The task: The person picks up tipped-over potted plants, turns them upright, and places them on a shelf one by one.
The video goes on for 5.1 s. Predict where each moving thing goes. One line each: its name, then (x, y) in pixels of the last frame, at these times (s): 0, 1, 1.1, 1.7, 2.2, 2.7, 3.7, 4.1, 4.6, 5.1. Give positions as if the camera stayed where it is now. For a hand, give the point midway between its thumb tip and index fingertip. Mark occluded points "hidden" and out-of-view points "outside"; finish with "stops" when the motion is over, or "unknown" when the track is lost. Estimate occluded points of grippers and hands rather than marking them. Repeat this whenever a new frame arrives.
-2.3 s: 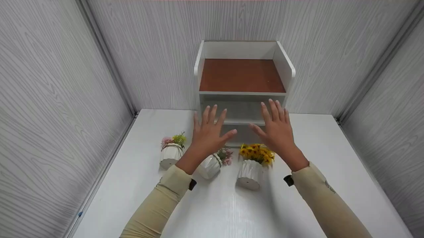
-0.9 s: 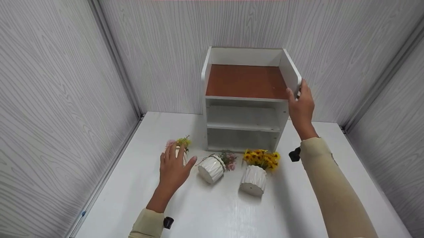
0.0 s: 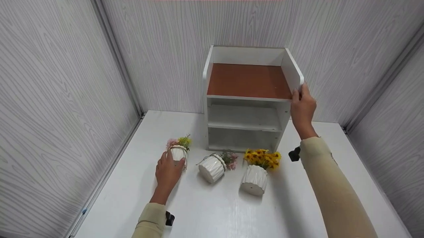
white pot with pink and yellow flowers: (178, 154) (181, 155) (181, 155) (175, 157) (173, 161) (170, 166) (174, 167) (177, 165) stops
left hand: (174, 151) (175, 150) (175, 150) (169, 154) (168, 158) (163, 165) (168, 165) (172, 164) (173, 163) (172, 158)

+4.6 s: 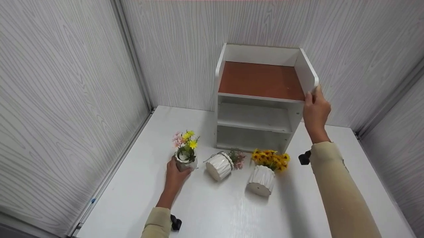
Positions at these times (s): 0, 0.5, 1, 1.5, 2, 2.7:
white pot with pink and yellow flowers: (186, 161) (186, 160) (187, 160) (186, 159) (187, 159) (195, 149)
left hand: (181, 158) (180, 154) (182, 151) (184, 152) (184, 152) (191, 142)

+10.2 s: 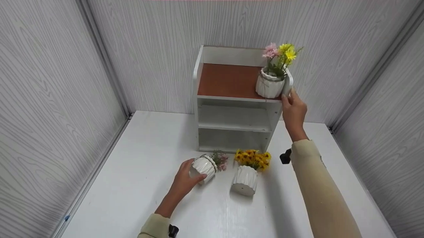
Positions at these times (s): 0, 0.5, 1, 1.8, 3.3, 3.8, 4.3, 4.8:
left hand: (198, 163) (200, 162) (198, 162) (189, 166) (194, 170) (199, 168) (197, 164) (202, 160)

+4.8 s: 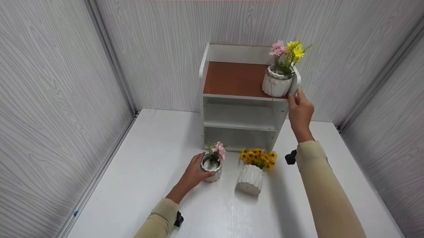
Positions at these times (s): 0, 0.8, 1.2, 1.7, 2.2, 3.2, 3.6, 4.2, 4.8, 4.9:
white pot with pink flowers: (211, 167) (211, 167) (211, 167) (211, 166) (218, 153) (233, 110) (240, 89) (247, 83) (251, 81) (252, 80)
left hand: (208, 159) (208, 160) (208, 160) (208, 157) (215, 146) (229, 99) (236, 78) (245, 70) (249, 69) (249, 69)

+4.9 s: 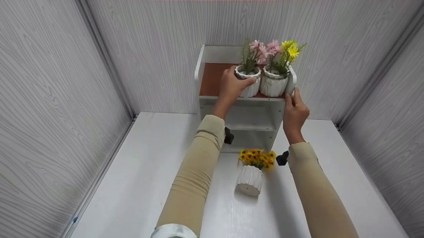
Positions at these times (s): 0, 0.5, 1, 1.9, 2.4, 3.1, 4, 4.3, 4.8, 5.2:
left hand: (245, 70) (244, 67) (242, 66) (237, 80) (232, 107) (235, 158) (247, 169) (251, 171) (250, 172) (247, 175)
right hand: (288, 87) (288, 89) (287, 89) (286, 90) (284, 91) (284, 92) (284, 96) stops

